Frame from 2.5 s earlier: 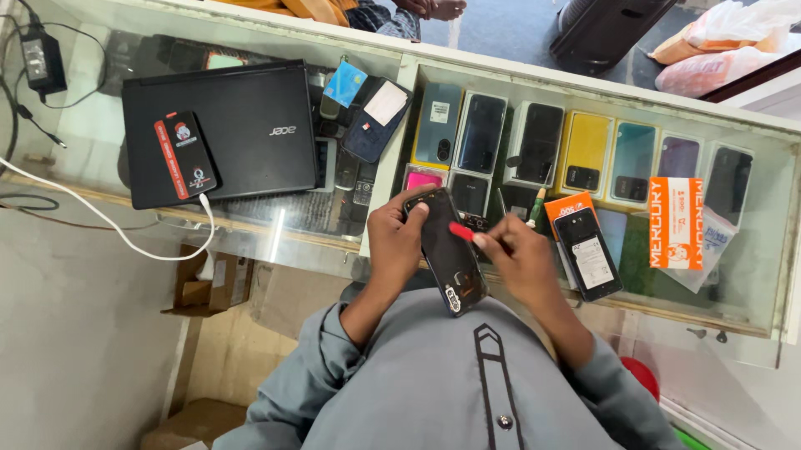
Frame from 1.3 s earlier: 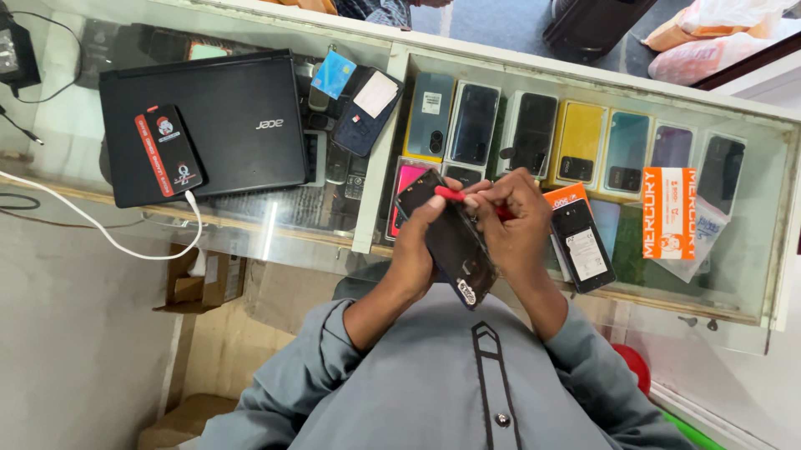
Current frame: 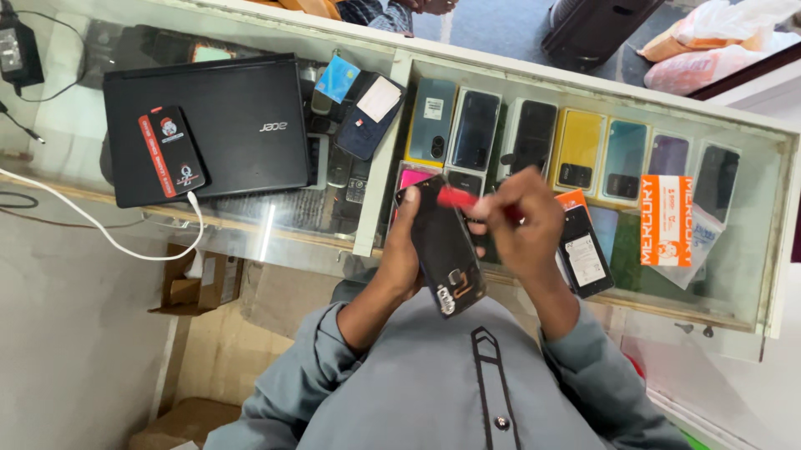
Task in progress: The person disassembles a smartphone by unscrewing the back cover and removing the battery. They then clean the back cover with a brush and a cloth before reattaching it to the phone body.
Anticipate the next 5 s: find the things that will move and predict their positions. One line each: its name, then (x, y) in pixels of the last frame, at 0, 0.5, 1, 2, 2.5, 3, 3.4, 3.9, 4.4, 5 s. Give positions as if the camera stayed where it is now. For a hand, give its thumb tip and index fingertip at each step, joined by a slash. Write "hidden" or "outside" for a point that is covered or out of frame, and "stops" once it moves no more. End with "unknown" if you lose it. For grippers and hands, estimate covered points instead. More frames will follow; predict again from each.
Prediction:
black phone back cover: (443, 246) (444, 255) (438, 266) (432, 249) (438, 247) (469, 274) (461, 255) (454, 251) (453, 247) (434, 212)
red brush: (491, 207) (488, 208) (478, 221) (468, 264) (521, 207) (631, 322) (487, 288) (480, 271) (476, 253) (478, 274)
left hand: (407, 192)/(456, 196) (406, 186)/(470, 211) (414, 192)/(467, 221) (398, 187)/(466, 198) (391, 174)/(470, 187) (414, 175)/(524, 208) (422, 176)/(497, 200) (425, 177)/(488, 197) (425, 174)/(489, 197) (378, 156)/(456, 146)
right hand: (472, 201)/(488, 205) (473, 210)/(481, 212) (459, 225)/(479, 225) (461, 245)/(479, 250) (510, 201)/(521, 213) (595, 310)/(590, 304) (469, 280)/(490, 272) (460, 268)/(465, 246) (455, 270)/(469, 260) (458, 284)/(461, 257)

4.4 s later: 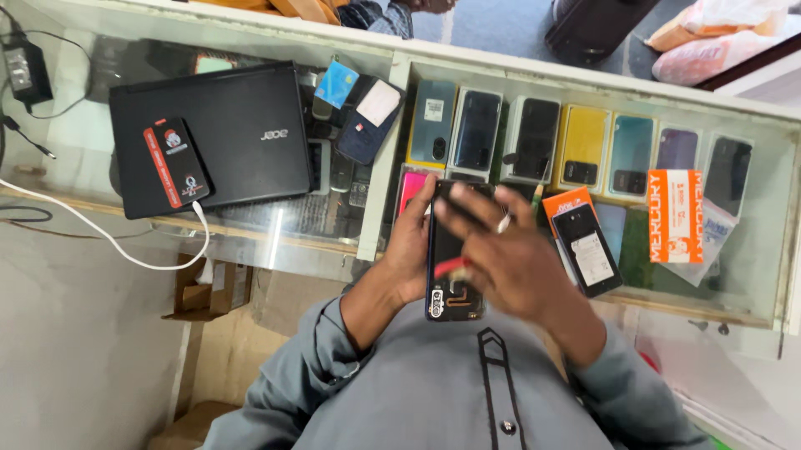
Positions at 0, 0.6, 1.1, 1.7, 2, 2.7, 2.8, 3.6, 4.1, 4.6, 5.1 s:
black phone back cover: (456, 250) (435, 216) (437, 207) (457, 267) (455, 274) (455, 182) (442, 183) (451, 179) (438, 175) (442, 176) (447, 174)
red brush: (478, 256) (480, 278) (514, 260) (544, 226) (556, 230) (523, 243) (509, 248) (514, 219) (510, 225) (509, 229) (513, 217)
left hand: (425, 177)/(490, 199) (377, 161)/(455, 148) (356, 187)/(424, 140) (443, 253)/(484, 222) (445, 265)/(484, 227) (450, 207)/(476, 204) (484, 211)/(482, 209) (479, 218)/(477, 212) (471, 212)/(470, 210) (475, 210)/(473, 207) (476, 207)/(474, 203)
right hand: (457, 274)/(471, 264) (460, 288)/(463, 260) (503, 242)/(494, 238) (512, 223)/(503, 225) (532, 213)/(515, 213) (497, 224)/(494, 220) (486, 230)/(482, 224) (504, 209)/(517, 217) (498, 213)/(511, 224) (497, 209)/(511, 223) (503, 208)/(513, 222)

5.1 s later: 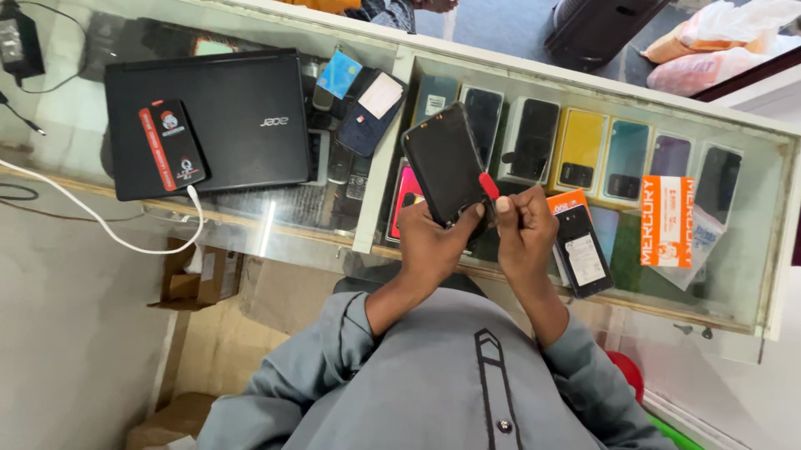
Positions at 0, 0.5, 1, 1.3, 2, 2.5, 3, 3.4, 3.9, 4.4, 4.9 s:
black phone back cover: (447, 169) (418, 163) (419, 159) (415, 159) (427, 158) (446, 172) (462, 177) (459, 187) (470, 200) (496, 246) (495, 255)
red brush: (509, 215) (499, 229) (488, 238) (501, 228) (501, 229) (568, 225) (502, 219) (554, 199) (614, 194) (609, 290) (574, 197)
left hand: (474, 203)/(473, 198) (456, 195)/(455, 192) (455, 190)/(456, 193) (456, 191)/(455, 193) (460, 189)/(460, 185) (475, 209)/(471, 206) (485, 226)/(483, 216) (480, 226)/(477, 218) (491, 248)/(493, 233) (508, 311)/(509, 295) (477, 299)/(481, 288)
right hand: (500, 205)/(510, 220) (490, 214)/(501, 229) (484, 218)/(495, 231) (486, 215)/(495, 230) (480, 223)/(492, 233) (546, 212)/(548, 220) (499, 209)/(524, 202) (516, 201)/(545, 202) (606, 181)/(621, 191) (584, 273)/(596, 278) (548, 204)/(558, 198)

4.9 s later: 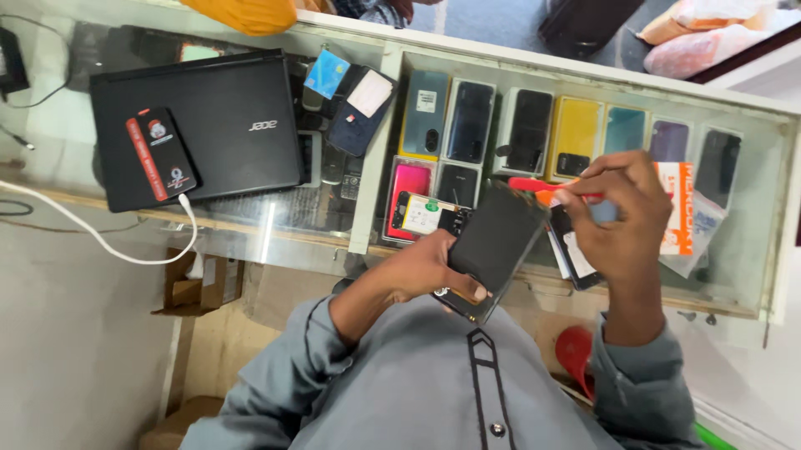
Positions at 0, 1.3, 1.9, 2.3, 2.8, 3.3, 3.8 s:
black phone back cover: (492, 251) (450, 239) (448, 248) (454, 253) (456, 259) (449, 257) (440, 260)
red brush: (569, 190) (521, 227) (491, 218) (497, 202) (488, 201) (508, 194) (555, 190)
left hand: (476, 296)/(479, 285) (451, 199)/(451, 201) (455, 212)/(454, 213) (459, 211)/(462, 205) (465, 217)/(465, 216) (460, 217)/(462, 213) (444, 216)/(450, 201)
right hand: (543, 198)/(553, 191) (508, 220)/(504, 212) (476, 204)/(498, 213) (480, 199)/(503, 205) (474, 198)/(499, 195) (483, 192)/(508, 191) (551, 180)/(556, 171)

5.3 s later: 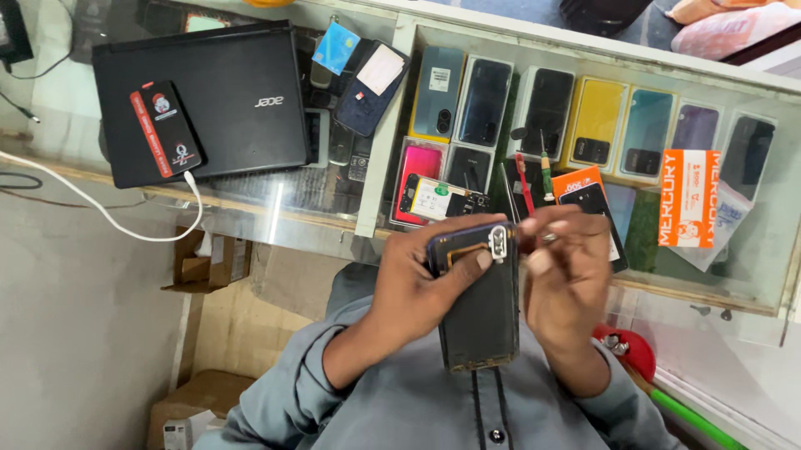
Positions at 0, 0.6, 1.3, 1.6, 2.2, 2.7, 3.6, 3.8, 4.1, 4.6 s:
black phone back cover: (476, 295) (396, 246) (383, 320) (389, 314) (396, 271) (428, 272) (430, 270) (428, 266) stops
left hand: (487, 254)/(496, 222) (409, 203)/(422, 181) (400, 285)/(413, 262) (409, 278)/(425, 257) (423, 242)/(441, 221) (455, 236)/(470, 211) (453, 234)/(468, 211) (453, 229)/(467, 206) (451, 230)/(467, 202) (456, 226)/(471, 201)
right hand: (542, 255)/(552, 244) (485, 308)/(466, 318) (491, 328)/(503, 320) (582, 359)/(611, 314) (451, 244)/(462, 237) (479, 249)/(477, 231) (480, 234)/(486, 225) (481, 232)/(484, 228) (477, 243)/(481, 232) (483, 233)/(487, 227)

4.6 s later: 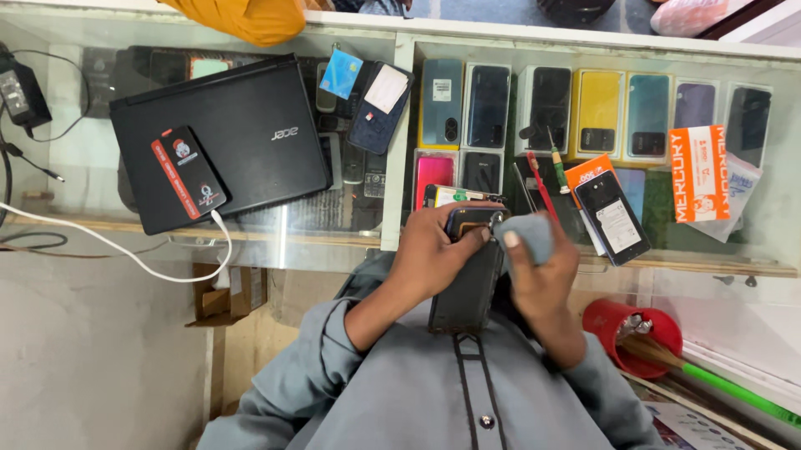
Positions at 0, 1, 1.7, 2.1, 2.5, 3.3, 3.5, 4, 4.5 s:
black phone back cover: (468, 270) (477, 265) (478, 263) (477, 260) (458, 253) (413, 246) (419, 255) (422, 238) (451, 214)
left hand: (487, 231)/(497, 205) (496, 231)/(507, 205) (499, 228)/(508, 205) (496, 226)/(506, 198) (469, 212)/(476, 187) (408, 206)/(409, 192) (401, 213)/(407, 200) (384, 200)/(400, 188) (410, 193)/(418, 166)
right hand: (511, 234)/(513, 227) (534, 229)/(534, 215) (526, 227)/(521, 216) (540, 218)/(535, 215) (543, 253)/(532, 253) (496, 194)/(500, 187) (469, 139)/(471, 128) (468, 124)/(473, 122) (502, 190)/(496, 187)

